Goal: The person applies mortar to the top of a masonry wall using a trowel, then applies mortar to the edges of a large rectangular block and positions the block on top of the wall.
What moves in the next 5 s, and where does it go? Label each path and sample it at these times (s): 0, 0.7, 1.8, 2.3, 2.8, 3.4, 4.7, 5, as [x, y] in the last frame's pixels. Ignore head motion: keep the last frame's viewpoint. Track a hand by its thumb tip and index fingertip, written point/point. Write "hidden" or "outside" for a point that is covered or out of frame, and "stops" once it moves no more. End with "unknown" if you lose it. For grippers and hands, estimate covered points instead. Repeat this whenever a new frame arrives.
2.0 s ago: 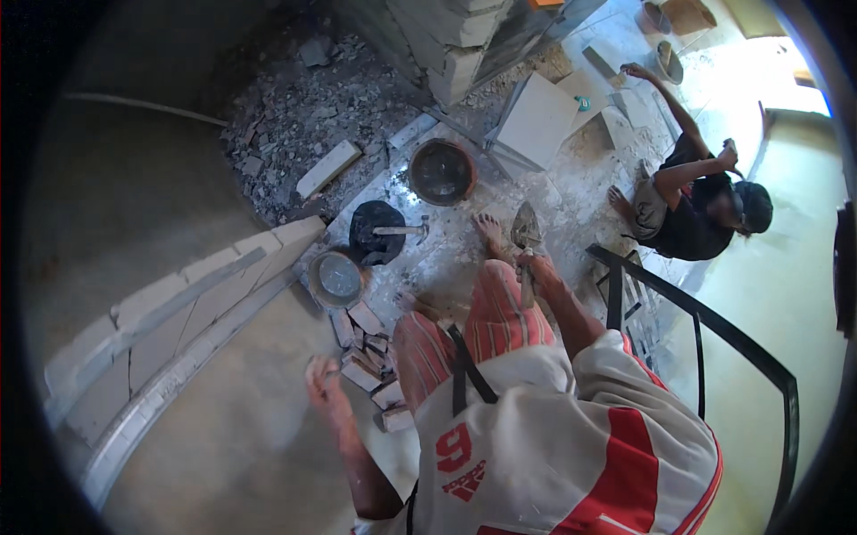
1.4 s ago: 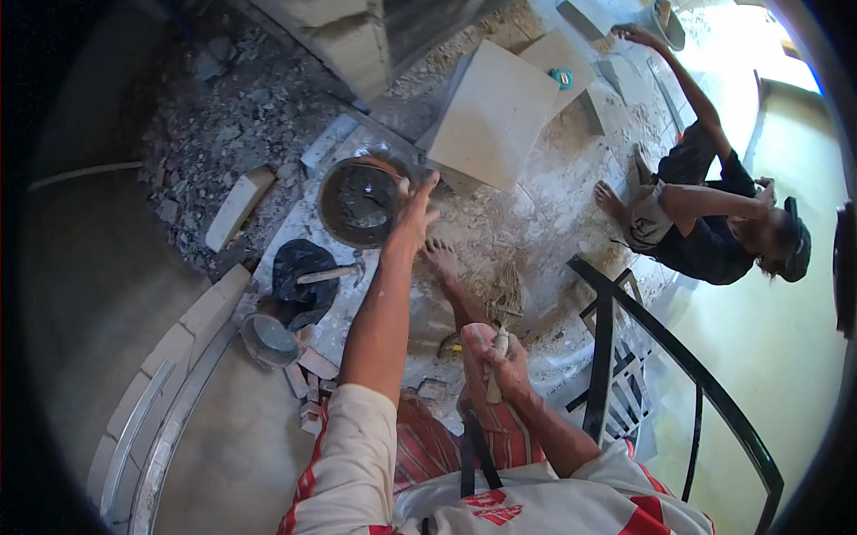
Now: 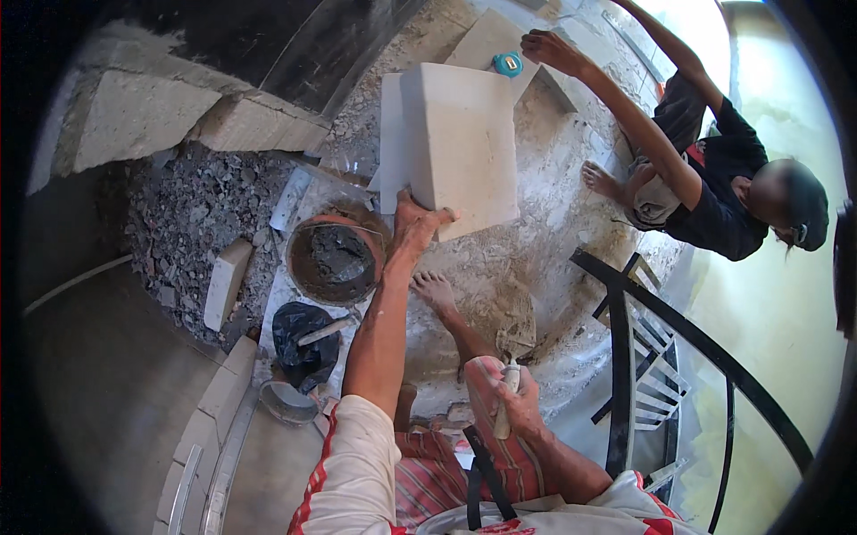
large white rectangular block: [459, 147] [361, 425] [390, 373] [377, 378] [359, 413] [340, 456] outside outside
metal trowel with pale handle: [514, 350] [513, 365] [466, 342] [462, 329] [294, 386] [298, 372] outside outside
left hand: [454, 213]/[425, 188] [398, 455]/[386, 444] [432, 351]/[433, 375] [371, 370]/[376, 385] [385, 406]/[380, 422] [364, 463]/[362, 477] outside outside
right hand: [495, 384]/[500, 375] [501, 374]/[506, 377] [476, 361]/[482, 362] [473, 349]/[480, 347] [318, 398]/[302, 387] [299, 369]/[298, 367] outside outside

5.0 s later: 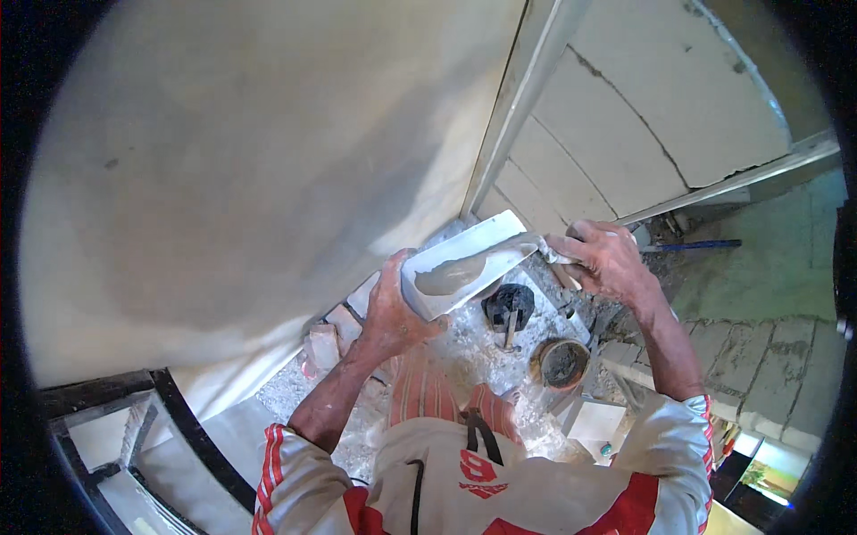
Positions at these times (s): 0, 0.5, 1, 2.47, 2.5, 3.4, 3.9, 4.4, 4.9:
large white rectangular block: [462, 267] [448, 258] [438, 247] [467, 206] [468, 203] [474, 204] [462, 207] stops
metal trowel with pale handle: [522, 246] [549, 227] [569, 227] [523, 229] [525, 230] [594, 179] [601, 209] [576, 213] [570, 196]
left hand: [447, 319]/[410, 250] [423, 321]/[377, 232] [415, 312]/[359, 213] [483, 231]/[408, 166] [484, 229]/[410, 165] [464, 239]/[388, 166] [473, 242]/[392, 170] [467, 244]/[388, 167] [452, 245]/[377, 169]
right hand: [573, 272]/[554, 242] [592, 269]/[587, 237] [592, 268]/[597, 236] [568, 305]/[566, 256] [571, 304]/[568, 257] [613, 249]/[616, 210] [624, 277]/[629, 236] [604, 263]/[607, 225] [600, 253]/[603, 219]

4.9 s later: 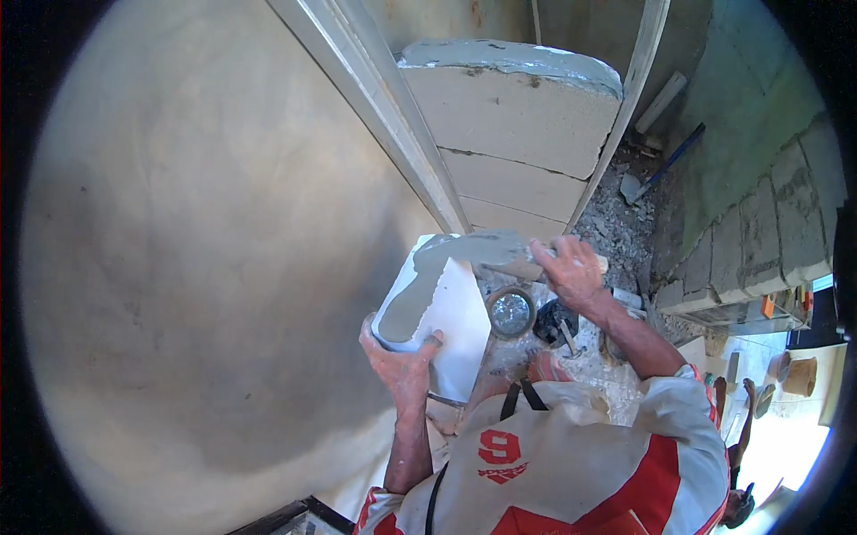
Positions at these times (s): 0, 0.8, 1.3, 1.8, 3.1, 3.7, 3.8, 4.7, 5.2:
large white rectangular block: [435, 310] [432, 318] [430, 342] [425, 342] [536, 243] [564, 6] outside outside outside
metal trowel with pale handle: [502, 249] [555, 271] [533, 320] [520, 321] hidden [526, 325] stops
left hand: [437, 334]/[376, 315] [429, 351]/[364, 336] [429, 363]/[373, 362] [435, 359]/[374, 369] [384, 262]/[384, 137] [317, 185]/[248, 173] [309, 178]/[270, 161] stops
right hand: [553, 266]/[536, 246] [570, 307]/[569, 293] [533, 329]/[533, 335] [523, 333]/[528, 332] [622, 387]/[662, 213] unknown

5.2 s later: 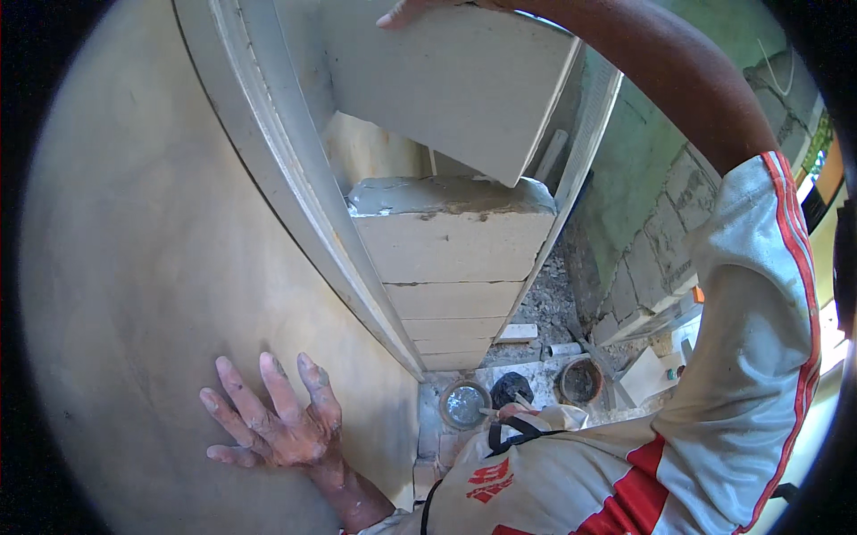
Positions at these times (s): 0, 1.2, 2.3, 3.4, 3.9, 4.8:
large white rectangular block: [453, 78] [469, 126] [456, 138] [467, 130] stops
left hand: [294, 362]/[260, 355] [276, 361]/[240, 355] [280, 358]/[246, 352] [263, 362]/[237, 351] [402, 231]/[327, 160] unknown
right hand: [387, 27]/[409, 17] [422, 82]/[418, 61] [421, 100]/[412, 75] [403, 77]/[426, 42] [585, 170]/[592, 134] [560, 202]/[566, 170]

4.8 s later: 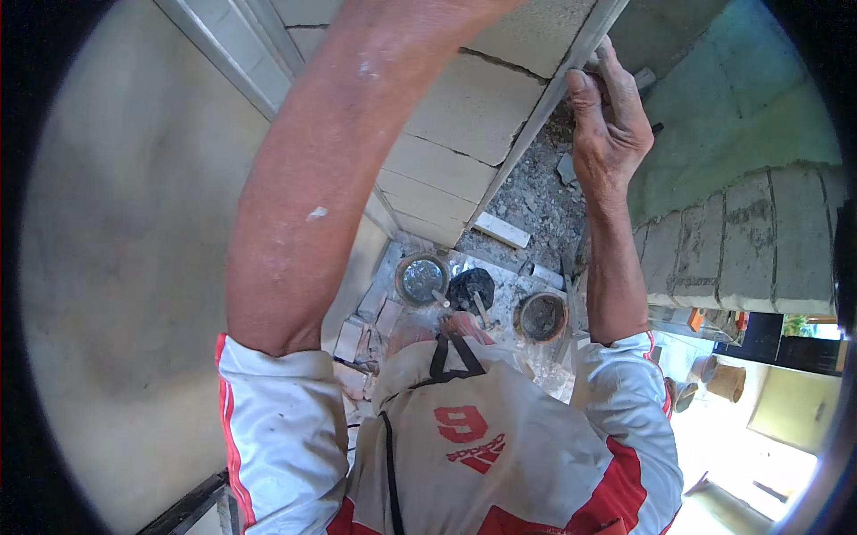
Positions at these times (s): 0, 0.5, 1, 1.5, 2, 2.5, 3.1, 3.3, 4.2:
right hand: [571, 81]/[598, 45] [564, 81]/[589, 44] [519, 190]/[528, 173] [483, 205]/[494, 186] [531, 159]/[556, 135] [504, 191]/[519, 172] [592, 170]/[616, 152] [688, 95]/[740, 56] unknown

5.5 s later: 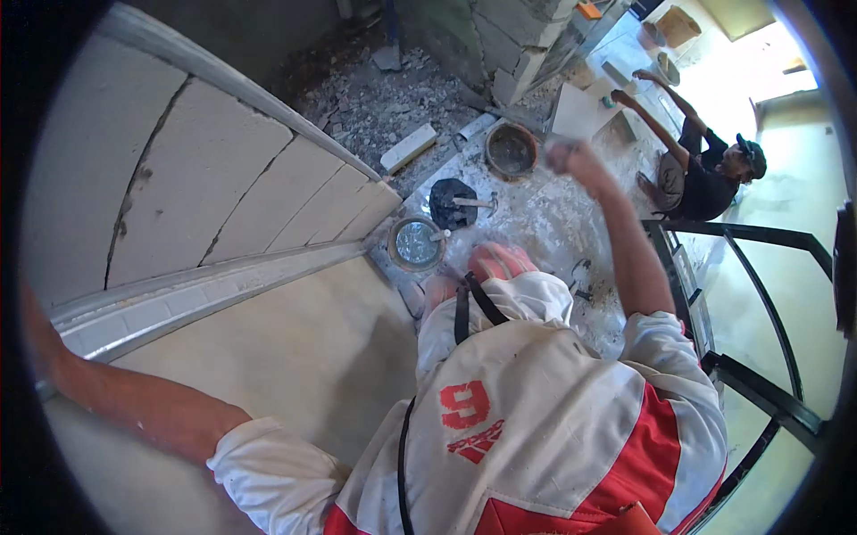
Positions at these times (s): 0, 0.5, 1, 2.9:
metal trowel with pale handle: [435, 237] [435, 237] [441, 234] [419, 250]
right hand: [547, 150]/[545, 157] [491, 245]/[496, 245] [449, 256]/[450, 247] [436, 268]/[436, 265]

